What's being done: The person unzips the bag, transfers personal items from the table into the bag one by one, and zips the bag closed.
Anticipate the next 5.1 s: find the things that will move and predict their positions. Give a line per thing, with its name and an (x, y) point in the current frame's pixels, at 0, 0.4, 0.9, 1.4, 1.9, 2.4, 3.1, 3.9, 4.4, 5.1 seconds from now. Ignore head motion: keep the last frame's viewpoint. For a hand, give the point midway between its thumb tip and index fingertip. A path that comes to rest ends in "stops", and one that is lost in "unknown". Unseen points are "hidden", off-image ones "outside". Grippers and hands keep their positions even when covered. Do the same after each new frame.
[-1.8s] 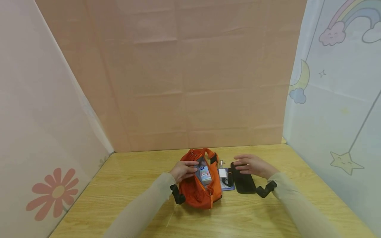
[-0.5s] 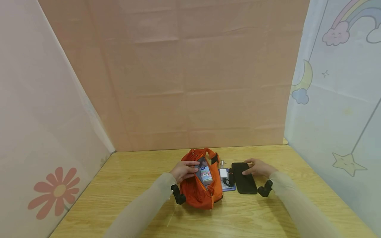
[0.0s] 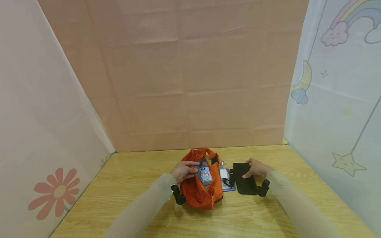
right hand: (250, 172) (252, 171) (252, 168) (250, 171) (251, 172) (251, 173) (252, 173) (254, 177) (256, 178) (259, 175)

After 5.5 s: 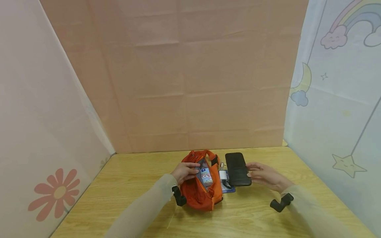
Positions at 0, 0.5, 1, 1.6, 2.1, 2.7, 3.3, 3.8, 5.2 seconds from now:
black smartphone: (238, 169) (220, 171) (213, 174) (211, 173) (209, 173) (207, 174) (205, 174) (204, 175) (204, 178)
right hand: (251, 172) (233, 174) (225, 174) (221, 172) (218, 173) (213, 174) (209, 174) (208, 175) (221, 163)

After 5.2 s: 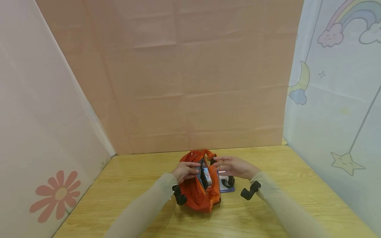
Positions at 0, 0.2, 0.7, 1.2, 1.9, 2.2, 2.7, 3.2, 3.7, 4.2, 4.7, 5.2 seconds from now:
small black tube: (231, 180) (231, 180) (231, 180) (231, 180) (232, 179) (232, 178) (232, 177) (232, 177) (228, 173) (217, 173) (214, 176) (212, 179)
right hand: (220, 162) (227, 159) (237, 164) (238, 172) (235, 177) (234, 176) (235, 175) (237, 172) (234, 167) (223, 168) (220, 170) (218, 173)

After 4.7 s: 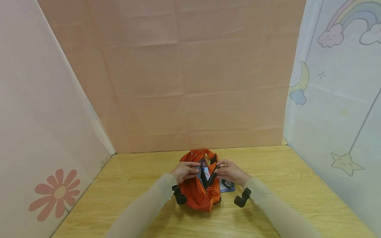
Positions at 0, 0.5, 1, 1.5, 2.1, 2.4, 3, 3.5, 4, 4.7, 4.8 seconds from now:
right hand: (220, 170) (217, 172) (215, 177) (214, 180) (214, 179) (214, 178) (229, 163) (228, 171) (225, 174) (225, 178) (225, 178)

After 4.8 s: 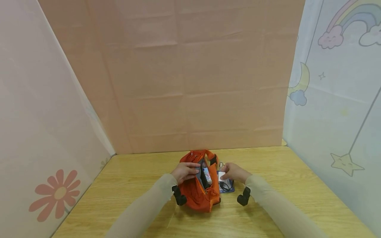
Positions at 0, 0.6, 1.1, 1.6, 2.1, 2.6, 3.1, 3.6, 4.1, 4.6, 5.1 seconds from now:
white charger with black cable: (222, 177) (223, 177) (225, 172) (218, 169) (210, 169) (208, 170) (207, 171) (206, 171) (206, 172) stops
right hand: (225, 178) (227, 176) (229, 172) (222, 168) (215, 167) (212, 168) (210, 169) (211, 169) (211, 171) stops

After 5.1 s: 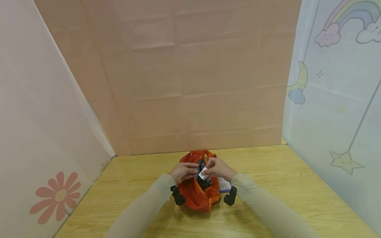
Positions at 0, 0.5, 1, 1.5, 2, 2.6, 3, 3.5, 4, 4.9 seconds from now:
white charger with black cable: (204, 174) (203, 175) (202, 177) (201, 178) (200, 178) (199, 179) (199, 179) (198, 180) (198, 181) hidden
right hand: (207, 173) (205, 172) (206, 173) (206, 175) (205, 175) (204, 177) (205, 175) (207, 172) (207, 172) (233, 165)

